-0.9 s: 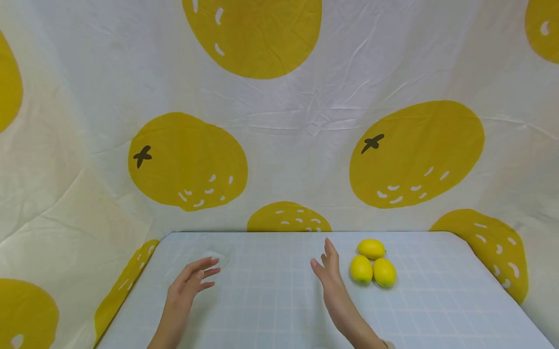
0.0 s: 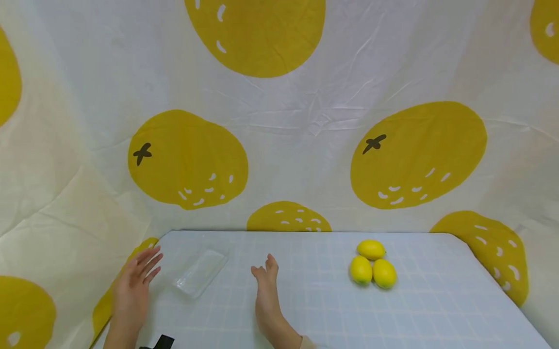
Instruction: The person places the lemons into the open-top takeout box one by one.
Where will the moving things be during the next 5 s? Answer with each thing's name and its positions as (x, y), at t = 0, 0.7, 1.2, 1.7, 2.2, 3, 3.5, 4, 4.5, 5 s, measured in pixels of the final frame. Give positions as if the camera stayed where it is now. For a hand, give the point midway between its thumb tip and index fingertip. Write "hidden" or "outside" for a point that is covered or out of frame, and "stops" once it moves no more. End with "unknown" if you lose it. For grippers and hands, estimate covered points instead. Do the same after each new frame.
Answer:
clear plastic takeout box: (198, 269) (198, 269) (198, 269) (200, 268) (201, 269) (222, 274) (244, 278) (276, 281) (299, 287) (309, 290)
left hand: (138, 256) (131, 276) (159, 274) (164, 275) (170, 281) (194, 289) (217, 295) (252, 305) (276, 311) (286, 314)
right hand: (260, 261) (216, 288) (207, 294) (204, 297) (207, 298) (235, 301) (263, 301) (305, 297) (332, 306) (343, 307)

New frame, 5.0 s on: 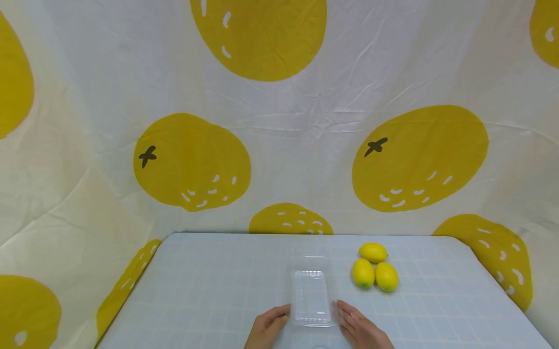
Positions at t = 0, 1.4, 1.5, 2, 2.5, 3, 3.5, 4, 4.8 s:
left hand: (288, 316) (291, 306) (290, 305) (289, 304) (286, 300) (287, 290) (305, 295) (304, 299) (302, 299)
right hand: (345, 309) (341, 297) (342, 297) (343, 298) (345, 293) (353, 272) (360, 262) (357, 271) (358, 274)

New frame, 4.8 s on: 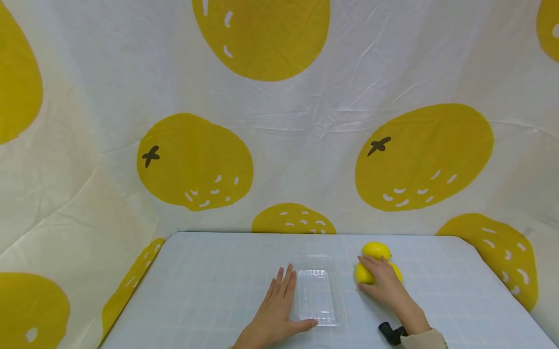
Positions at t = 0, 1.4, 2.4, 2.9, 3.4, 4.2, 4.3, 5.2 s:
yellow lemon: (365, 272) (359, 273) (325, 250) (311, 266) (308, 277) stops
right hand: (361, 274) (354, 275) (316, 251) (302, 270) (302, 281) (306, 275) (307, 275) (320, 267)

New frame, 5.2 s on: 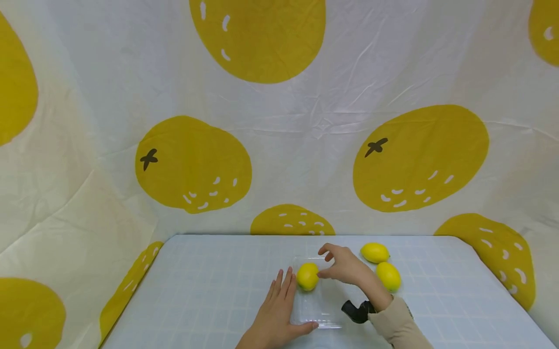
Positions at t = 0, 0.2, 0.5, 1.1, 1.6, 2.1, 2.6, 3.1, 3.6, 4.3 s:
yellow lemon: (389, 277) (389, 277) (389, 277) (389, 277) (387, 276) (389, 277) (387, 281) (384, 284) (379, 279) (348, 267)
right hand: (319, 268) (331, 260) (361, 252) (389, 258) (387, 269) (385, 277) (384, 282) (381, 285) (375, 280) (343, 269)

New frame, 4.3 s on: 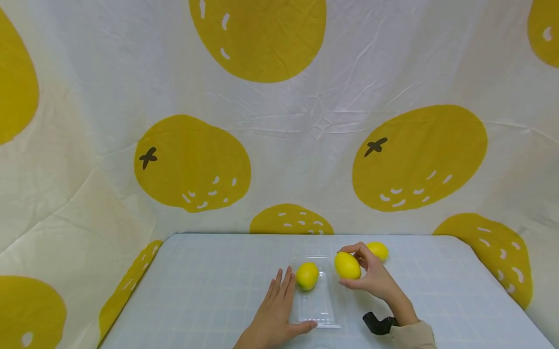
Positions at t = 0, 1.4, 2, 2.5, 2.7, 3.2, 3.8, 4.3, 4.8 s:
yellow lemon: (348, 267) (321, 296) stops
right hand: (342, 269) (315, 302) (313, 300) (310, 299) (311, 297) (317, 283) (359, 243) (378, 238) (372, 246)

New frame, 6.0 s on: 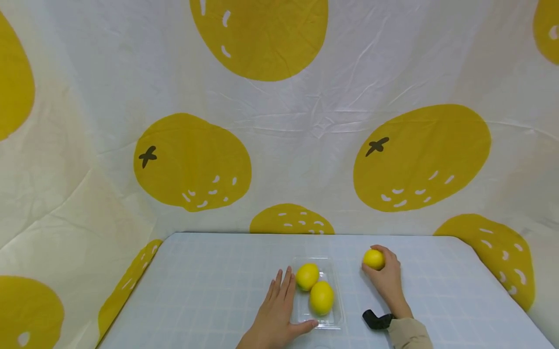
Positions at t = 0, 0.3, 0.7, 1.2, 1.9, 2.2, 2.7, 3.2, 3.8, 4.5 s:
yellow lemon: (373, 260) (373, 260) (374, 255) (364, 246) (328, 260) (310, 290) (306, 301) (305, 304) (305, 308) hidden
right hand: (370, 259) (370, 258) (371, 253) (361, 246) (323, 264) (305, 293) (302, 307) (298, 305) (297, 306) unknown

